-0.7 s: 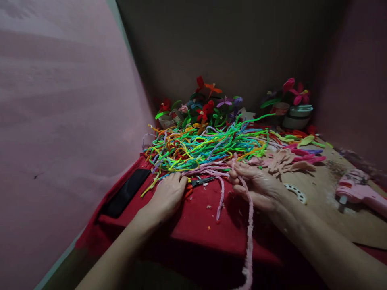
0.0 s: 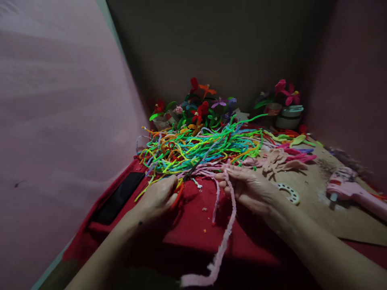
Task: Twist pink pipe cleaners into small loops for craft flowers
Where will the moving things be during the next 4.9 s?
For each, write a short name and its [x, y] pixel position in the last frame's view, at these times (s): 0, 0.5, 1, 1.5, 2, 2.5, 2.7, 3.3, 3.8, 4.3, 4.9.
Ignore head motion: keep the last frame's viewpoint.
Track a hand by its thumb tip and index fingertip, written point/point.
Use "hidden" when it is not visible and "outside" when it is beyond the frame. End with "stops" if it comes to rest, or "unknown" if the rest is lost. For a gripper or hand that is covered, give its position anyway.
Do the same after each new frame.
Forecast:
scissors with red and yellow handles: [183, 179] [185, 176] [187, 166] [200, 164] [188, 163] [190, 164] [186, 163] [205, 182] [210, 182] stops
long pink pipe cleaner: [229, 230] [243, 229] [238, 234] [230, 240] [240, 236] [246, 232] [253, 229] [251, 228] [256, 231] [242, 229] [238, 229]
left hand: [179, 188]/[176, 193] [180, 188]/[181, 181] [196, 185]/[187, 159] [213, 188]/[211, 163] [208, 173]/[198, 159] [204, 170]/[202, 165] [200, 170]/[198, 166] [197, 191]/[202, 171] stops
right hand: [226, 173]/[225, 171] [225, 172]/[226, 170] [221, 180]/[221, 179] [214, 196]/[213, 189] [212, 189]/[216, 193] [216, 180]/[217, 183] [221, 175]/[219, 177] [227, 171]/[225, 172] [226, 177]/[223, 168] [228, 176]/[229, 169] [227, 176]/[227, 170]

